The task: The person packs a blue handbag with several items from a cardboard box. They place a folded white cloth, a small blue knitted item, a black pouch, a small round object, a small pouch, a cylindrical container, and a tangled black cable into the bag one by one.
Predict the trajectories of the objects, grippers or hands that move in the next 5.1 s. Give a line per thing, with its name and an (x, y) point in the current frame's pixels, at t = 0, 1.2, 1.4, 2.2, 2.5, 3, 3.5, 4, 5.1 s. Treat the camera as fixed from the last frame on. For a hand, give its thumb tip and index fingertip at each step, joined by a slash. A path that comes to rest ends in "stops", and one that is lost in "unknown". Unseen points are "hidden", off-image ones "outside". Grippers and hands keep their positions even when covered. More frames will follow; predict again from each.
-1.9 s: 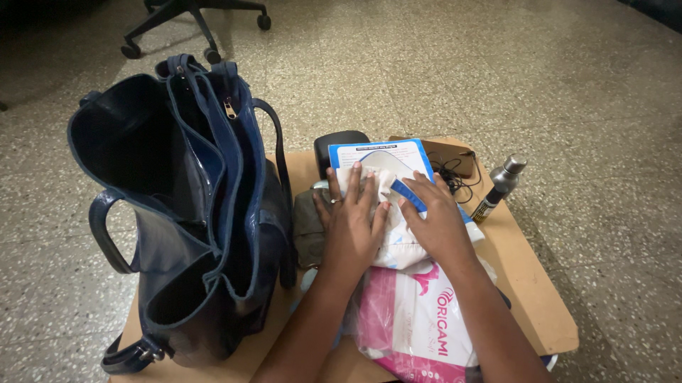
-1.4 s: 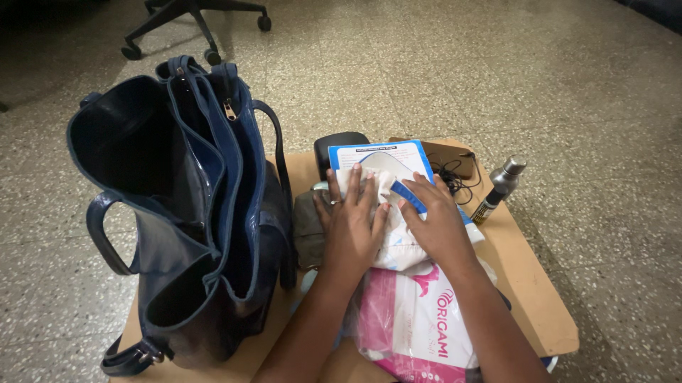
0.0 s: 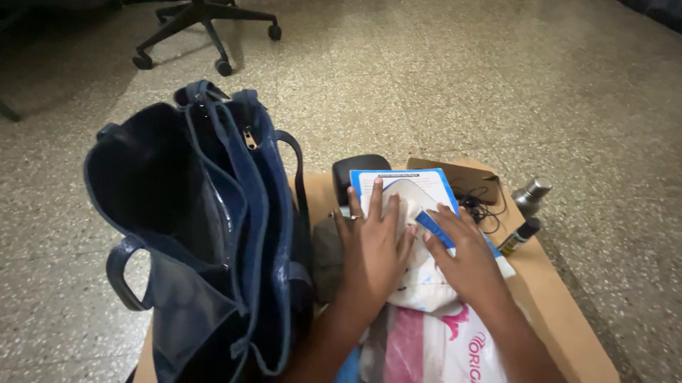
navy blue handbag: (208, 245) (208, 245) (222, 248) (272, 243) (263, 253) (267, 254) (245, 245) (234, 251) (211, 253)
left hand: (413, 227)/(393, 195) (344, 259)/(323, 207) (124, 153)/(66, 141) (164, 213)/(177, 161) (231, 190)/(212, 159) (277, 203)/(222, 151) (60, 235)/(61, 179) (85, 234)/(100, 177) (338, 243)/(337, 177)
right hand: (427, 238)/(430, 214) (415, 212)/(423, 173) (363, 203)/(362, 172) (308, 192)/(292, 159) (281, 203)/(266, 178) (274, 195)/(267, 163) (344, 187)/(344, 145) (337, 201)/(333, 146) (400, 214)/(415, 169)

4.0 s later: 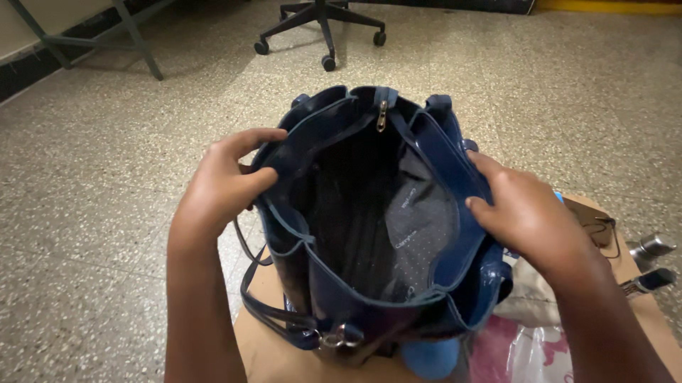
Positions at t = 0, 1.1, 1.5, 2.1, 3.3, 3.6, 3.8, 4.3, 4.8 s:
navy blue handbag: (375, 223) (381, 219) (381, 219) (381, 219) (378, 237) (379, 236) (384, 236) (386, 231) (385, 229)
white cloth cap with blue print: (530, 293) (530, 293) (512, 265) (509, 266) (467, 117) (445, 116) (435, 130) (446, 142) (388, 86)
left hand: (268, 175)/(284, 131) (509, 241)/(504, 181) (543, 247)/(528, 183) (516, 241)/(512, 183) (335, 161)/(321, 133) (354, 165)/(311, 173) (353, 174)/(325, 167) (338, 149)/(332, 152) (326, 167)/(329, 117)
right hand: (467, 204)/(473, 151) (512, 233)/(534, 194) (515, 254)/(545, 215) (508, 252)/(524, 224) (506, 102)/(491, 70) (483, 104)/(487, 59) (473, 119)/(492, 71) (480, 131)/(486, 92) (443, 103)/(462, 52)

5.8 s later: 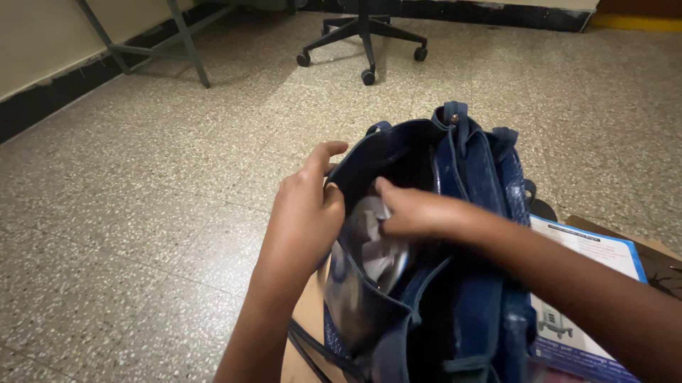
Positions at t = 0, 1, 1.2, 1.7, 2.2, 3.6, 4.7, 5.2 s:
blue pom-pom doll with knitted hat: outside outside outside outside outside outside outside (617, 242)
left hand: (328, 190)/(341, 145) (339, 190)/(345, 156) (341, 192)/(348, 157) (375, 185)/(374, 154) (448, 196)/(449, 166) (511, 239)/(510, 206) (499, 232)/(500, 201) (596, 239)/(546, 168)
right hand: (379, 231)/(377, 181) (372, 256)/(376, 249) (394, 203)/(386, 208) (484, 163)/(466, 156) (572, 206)/(556, 193) (603, 298)/(630, 272) (508, 362)/(487, 359) (654, 211)/(666, 204)

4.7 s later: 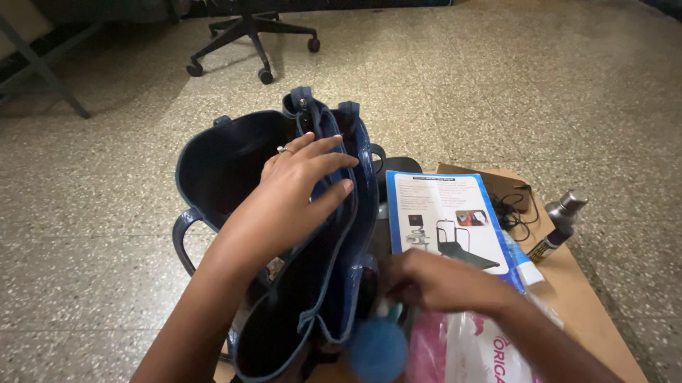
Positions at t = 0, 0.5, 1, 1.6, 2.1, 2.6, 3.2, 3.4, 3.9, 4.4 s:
navy blue handbag: (290, 245) (290, 245) (290, 245) (290, 245) (290, 245) (302, 220) (293, 207) (293, 207) (294, 207) (288, 210)
blue pom-pom doll with knitted hat: (379, 340) (411, 173) (395, 166) (441, 134) (341, 132) (257, 153) (262, 173) (265, 181) (260, 187) (256, 193)
left hand: (349, 189)/(350, 162) (405, 175)/(379, 124) (399, 201)/(386, 146) (265, 136)/(259, 105) (203, 133)/(182, 125) (218, 176)/(204, 164) (200, 183)/(197, 175) (197, 183)/(199, 175) (201, 179)/(204, 169) (204, 173)/(197, 172)
right hand: (396, 302)/(380, 306) (455, 141)/(455, 133) (429, 141)/(418, 115) (462, 133)/(485, 101) (371, 116)/(364, 89) (273, 161)/(273, 131) (288, 169)/(267, 159) (287, 173)/(271, 165) (275, 190)/(277, 191) (329, 130)/(314, 119)

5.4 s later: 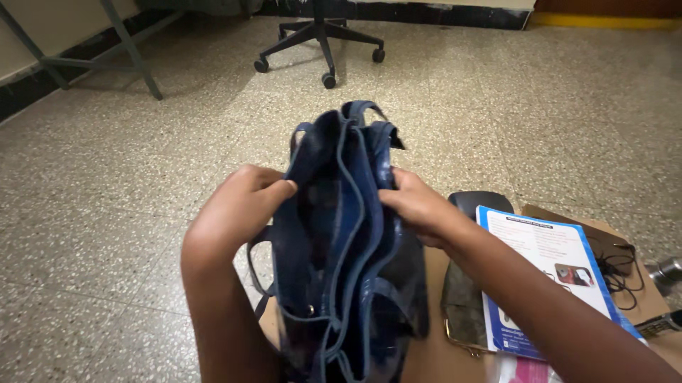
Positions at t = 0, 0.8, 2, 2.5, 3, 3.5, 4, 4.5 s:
navy blue handbag: (346, 255) (360, 255) (359, 249) stops
black case: (477, 205) (477, 205) (477, 205) (477, 205) (477, 205) (476, 208) (482, 188) (502, 146)
blue and white booklet: (549, 279) (549, 279) (538, 289) (545, 316) (552, 335) (538, 323) stops
left hand: (291, 188)/(286, 198) (299, 189)/(288, 206) (345, 200)/(345, 167) (342, 197)/(342, 166) (337, 191)/(338, 164) (334, 189)/(336, 165) (333, 187)/(337, 160) (308, 169)/(307, 136)
right hand: (367, 197)/(357, 185) (406, 192)/(403, 174) (496, 232)/(496, 209) (525, 278)/(509, 258) (517, 264)/(510, 252) (492, 228)/(470, 181) (485, 223)/(477, 173) (514, 190)/(512, 119)

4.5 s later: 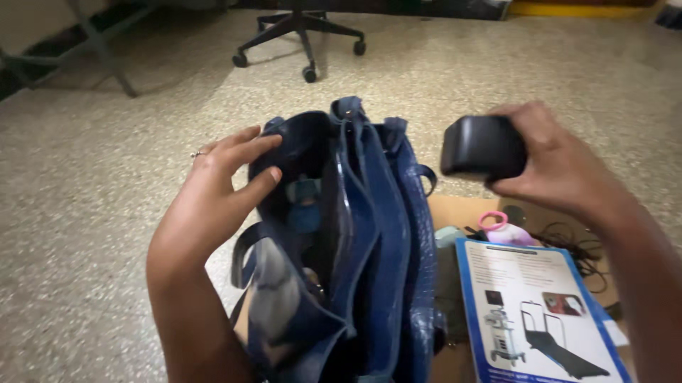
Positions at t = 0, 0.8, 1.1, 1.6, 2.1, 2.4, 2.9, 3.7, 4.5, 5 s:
black case: (484, 147) (306, 187) (326, 250) hidden hidden hidden hidden hidden (299, 227) (299, 227)
left hand: (283, 172)/(281, 137) (237, 222)/(241, 183) (241, 220)/(246, 183) (243, 208)/(247, 172) (249, 207)/(247, 172) (252, 205)/(253, 169) (253, 204)/(245, 168) (252, 203)/(246, 167) (244, 195)/(232, 168) unknown
right hand: (495, 188)/(491, 116) (312, 229)/(325, 162) (345, 287)/(345, 219) (303, 270)/(269, 222) (312, 274)/(287, 246) (290, 245)/(291, 238) (318, 271)/(284, 220) (303, 234)/(285, 201) (319, 265)/(316, 226) (434, 306)/(407, 262)

